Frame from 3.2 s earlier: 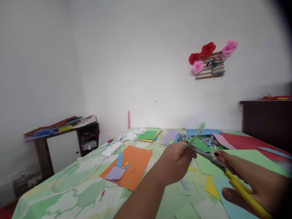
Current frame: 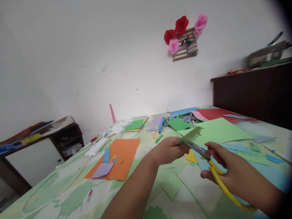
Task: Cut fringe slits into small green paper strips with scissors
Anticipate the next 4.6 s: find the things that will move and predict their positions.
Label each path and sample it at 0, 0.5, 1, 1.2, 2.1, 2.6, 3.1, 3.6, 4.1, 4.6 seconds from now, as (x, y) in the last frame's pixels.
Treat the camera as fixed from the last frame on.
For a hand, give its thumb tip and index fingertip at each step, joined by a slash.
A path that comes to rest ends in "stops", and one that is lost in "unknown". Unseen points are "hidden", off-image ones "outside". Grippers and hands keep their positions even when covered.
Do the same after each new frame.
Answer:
yellow-handled scissors: (211, 162) (213, 161) (213, 163) stops
left hand: (189, 146)/(185, 155) (189, 145)/(187, 152) (187, 144)/(184, 151) (187, 146)/(183, 150) (190, 148)/(184, 153) (189, 148)/(184, 155) (190, 148)/(182, 155) (191, 148)/(184, 155) (191, 146)/(188, 155) (190, 146)/(191, 154)
right hand: (200, 167)/(204, 146) (202, 168)/(204, 143) (202, 172)/(202, 141) (202, 173)/(202, 141) (206, 179)/(202, 146) (210, 180)/(204, 150) (208, 177)/(204, 152) (207, 178)/(203, 147) (206, 177)/(205, 141) (206, 179)/(202, 143)

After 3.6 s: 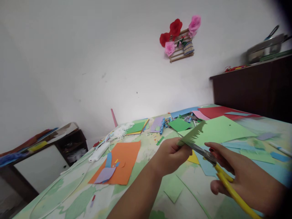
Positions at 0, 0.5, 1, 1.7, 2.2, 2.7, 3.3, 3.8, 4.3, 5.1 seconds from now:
left hand: (189, 149)/(183, 156) (190, 147)/(187, 156) (189, 147)/(189, 155) (188, 148)/(188, 155) (189, 148)/(187, 156) (189, 149)/(187, 156) (188, 150)/(187, 159) (187, 150)/(185, 155) (188, 150)/(187, 159) (190, 151)/(188, 158)
right hand: (209, 179)/(203, 147) (208, 178)/(205, 140) (207, 181)/(203, 143) (211, 178)/(203, 150) unknown

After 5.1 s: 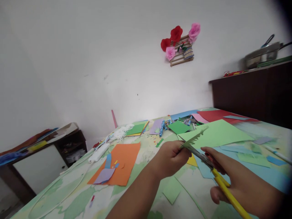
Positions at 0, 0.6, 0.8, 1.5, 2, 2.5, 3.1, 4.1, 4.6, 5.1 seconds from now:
yellow-handled scissors: (214, 171) (216, 172) (215, 171) (215, 170) (218, 172) (220, 173) (220, 172) (221, 171) (221, 171) (223, 162)
fringed green paper strip: (194, 138) (197, 138) (197, 139) (196, 139) (193, 137) (195, 139) (196, 138) (194, 135) (195, 135) (186, 132)
left hand: (189, 153)/(186, 160) (191, 154)/(185, 163) (191, 155)/(186, 163) (196, 155)/(186, 163) (188, 150)/(186, 159) (188, 151)/(183, 161) (188, 155)/(187, 163) (185, 148)/(185, 158) (186, 149)/(189, 159) (186, 144)/(186, 153)
right hand: (208, 186)/(200, 149) (207, 186)/(200, 153) (208, 186)/(200, 155) (206, 180)/(200, 152) (208, 180)/(206, 146) (211, 182)/(205, 150) (208, 183)/(203, 156) (211, 181)/(206, 147) (211, 181)/(206, 148) (216, 171)/(209, 142)

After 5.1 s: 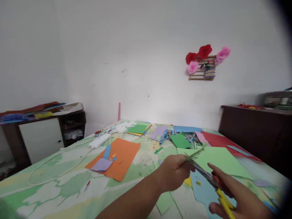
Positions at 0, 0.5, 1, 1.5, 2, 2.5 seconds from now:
yellow-handled scissors: (219, 191) (209, 174) (206, 191) (203, 207) (201, 207) hidden
fringed green paper strip: (195, 155) (180, 141) (182, 159) (176, 172) stops
left hand: (192, 165)/(191, 174) (183, 147)/(180, 160) (182, 169)/(180, 176) (178, 183)/(173, 194) (177, 182)/(175, 194) (177, 185)/(173, 196)
right hand: (210, 198)/(210, 167) (202, 185)/(200, 154) unknown

